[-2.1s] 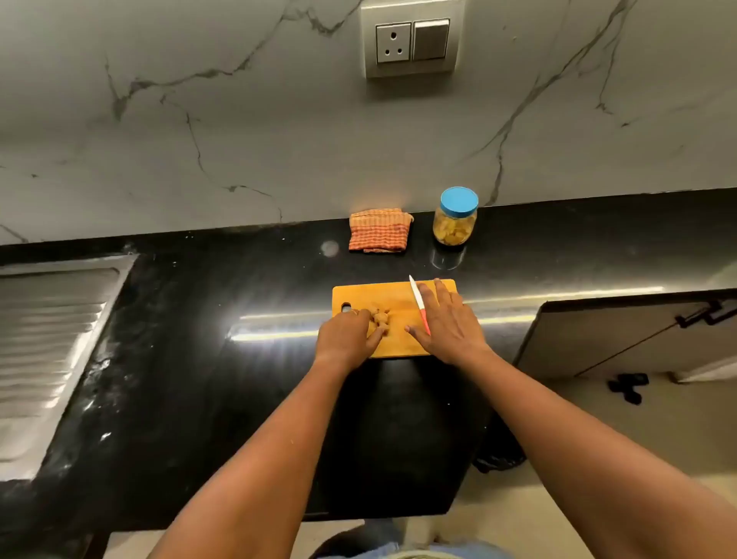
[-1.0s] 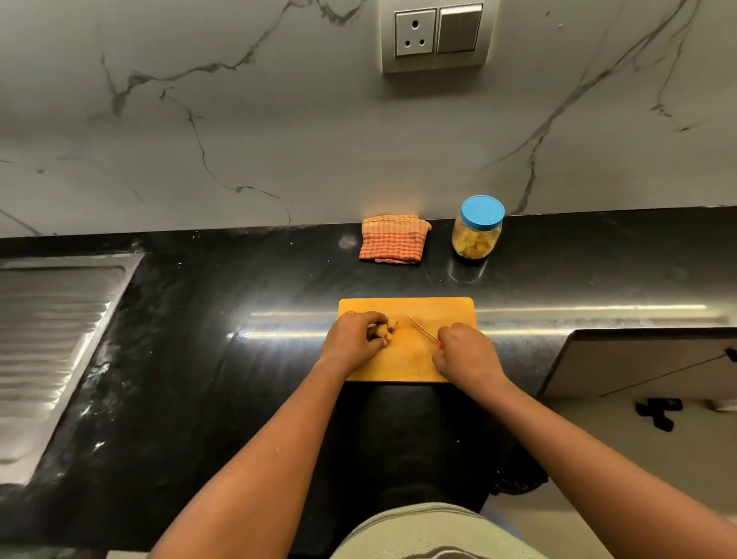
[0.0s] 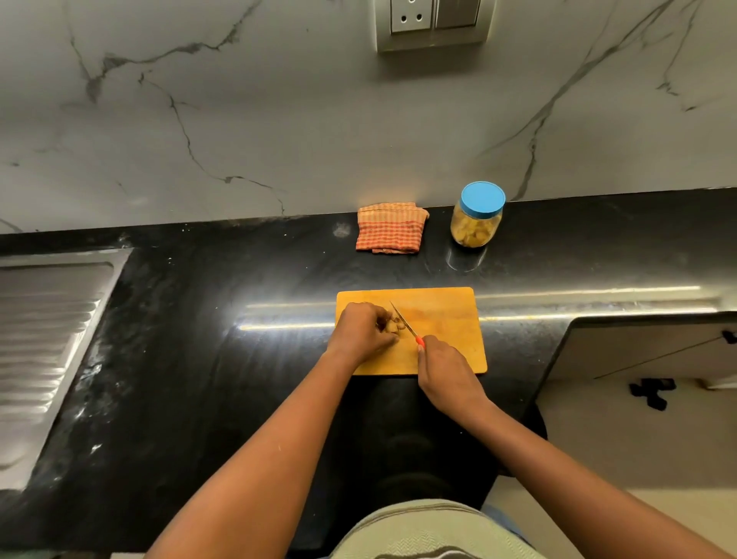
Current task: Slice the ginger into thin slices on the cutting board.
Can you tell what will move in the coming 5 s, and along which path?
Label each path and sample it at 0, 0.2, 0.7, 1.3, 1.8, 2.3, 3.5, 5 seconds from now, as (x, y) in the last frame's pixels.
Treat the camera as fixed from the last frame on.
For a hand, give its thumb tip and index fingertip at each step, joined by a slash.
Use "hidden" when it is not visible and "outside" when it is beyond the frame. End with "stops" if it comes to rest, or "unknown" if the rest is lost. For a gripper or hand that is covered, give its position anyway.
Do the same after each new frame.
right hand: (419, 345)/(419, 347) (422, 345)/(423, 345) (420, 346)/(421, 346) (421, 346)/(421, 345) (415, 330)/(417, 334) (418, 334)/(419, 337) (432, 348)/(432, 346) (421, 342)/(420, 335)

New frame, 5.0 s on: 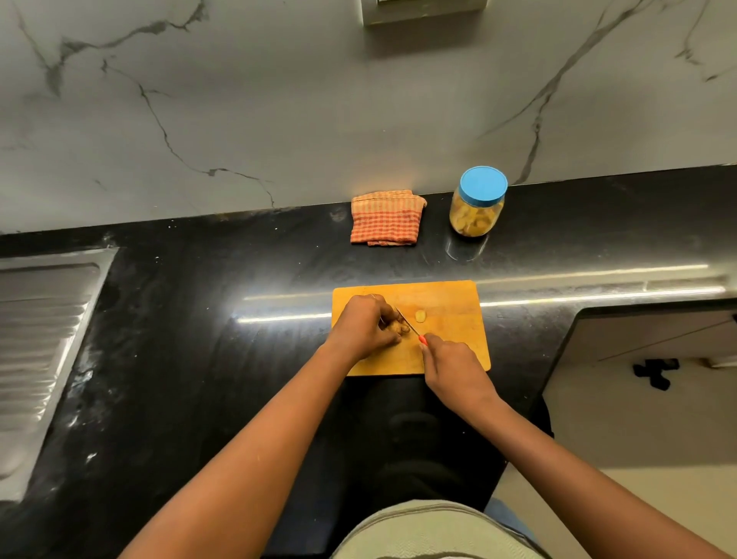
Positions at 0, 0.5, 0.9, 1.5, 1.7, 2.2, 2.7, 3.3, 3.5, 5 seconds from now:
small knife with red handle: (413, 330) (415, 328) (419, 333) (417, 337) (415, 336) (416, 334) (414, 333) (434, 335) (423, 341) (423, 336)
right hand: (420, 341)/(419, 332) (422, 338)/(421, 333) (430, 347)/(430, 341) (425, 352)/(425, 342) (423, 352)/(424, 340) (423, 347)/(422, 335) (421, 344)/(420, 347) (443, 351)/(440, 350) (431, 355)/(427, 352) (430, 349)/(430, 344)

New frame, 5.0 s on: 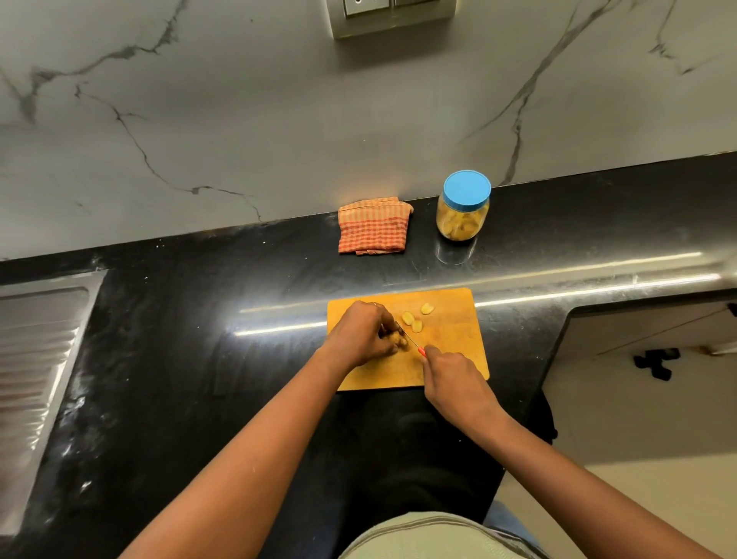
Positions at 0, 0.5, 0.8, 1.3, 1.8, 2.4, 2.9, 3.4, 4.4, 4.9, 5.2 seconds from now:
small knife with red handle: (415, 345) (425, 355) (427, 352) (418, 350) (415, 346) (424, 352) (426, 331) (417, 349) stops
right hand: (422, 357)/(421, 352) (439, 370)/(440, 370) (437, 366)/(436, 360) (426, 363)/(425, 351) (421, 358)/(421, 348) (436, 367)/(436, 362) (435, 344)/(433, 341) (428, 365)/(424, 361) (425, 365)/(425, 349) (421, 360)/(423, 343) (421, 356)/(421, 346)

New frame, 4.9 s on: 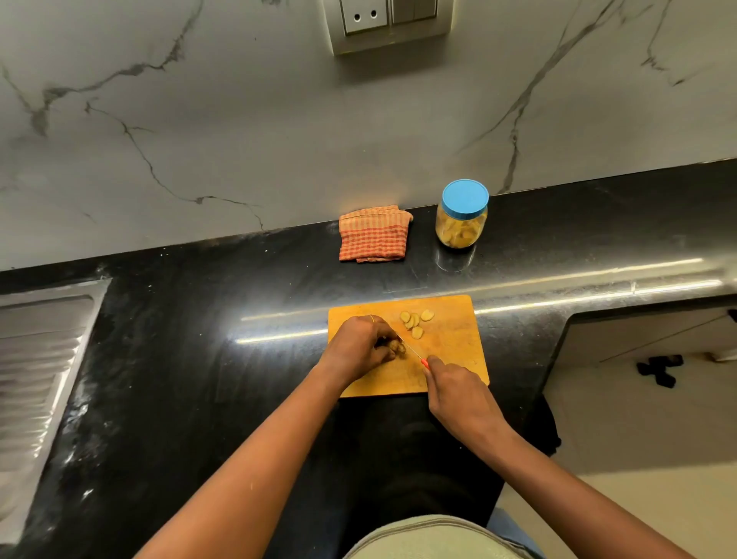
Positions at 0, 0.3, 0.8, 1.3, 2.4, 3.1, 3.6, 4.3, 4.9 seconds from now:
right hand: (421, 367)/(423, 350) (421, 363)/(421, 352) (424, 365)/(424, 367) (425, 368)/(423, 358) (429, 360)/(428, 353) (421, 366)/(419, 355) (418, 375)/(418, 384) (426, 373)/(423, 365) (421, 376)/(419, 370)

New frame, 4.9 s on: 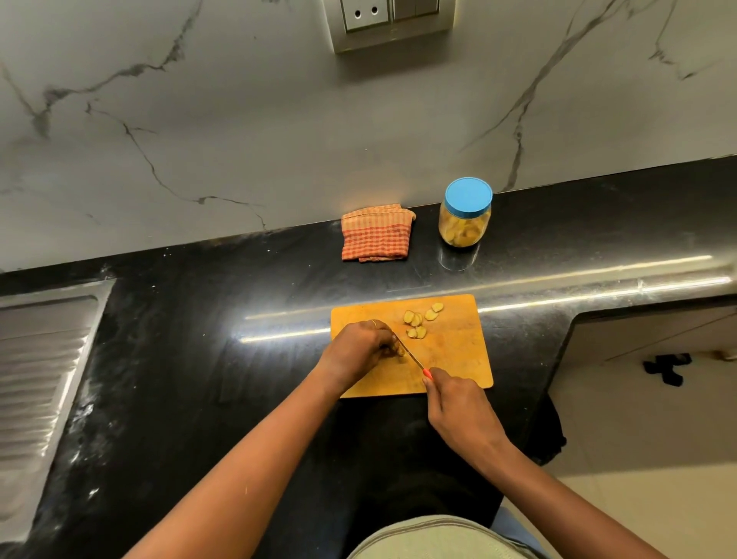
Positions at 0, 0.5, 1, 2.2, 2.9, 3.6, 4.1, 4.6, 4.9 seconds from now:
right hand: (424, 377)/(422, 370) (423, 377)/(422, 369) (425, 378)/(424, 368) (422, 376)/(421, 386) (430, 375)/(428, 368) (423, 377)/(422, 370) (422, 374)/(421, 366) (416, 368)/(416, 363) (417, 373)/(416, 373)

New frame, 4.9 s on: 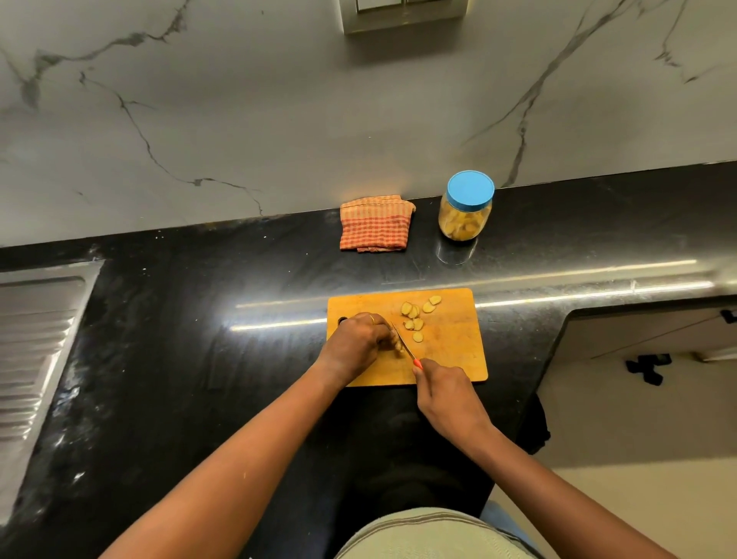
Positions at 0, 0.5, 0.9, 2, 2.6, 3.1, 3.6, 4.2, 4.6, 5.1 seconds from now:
small knife with red handle: (409, 352) (427, 360) (417, 358) (427, 355) (420, 365) (419, 359) (423, 353) (418, 385) (412, 357) (402, 350)
small brown ginger knob: hidden hidden hidden (409, 352) (409, 352) (409, 352) (409, 352) (394, 364) (376, 368) (376, 368)
right hand: (414, 364)/(412, 364) (437, 376)/(435, 375) (426, 374)/(423, 375) (436, 372)/(435, 371) (428, 386)/(426, 381) (425, 375)/(426, 371) (426, 366)/(428, 361) (426, 404)/(426, 403) (418, 376)/(415, 373) (408, 367)/(406, 359)

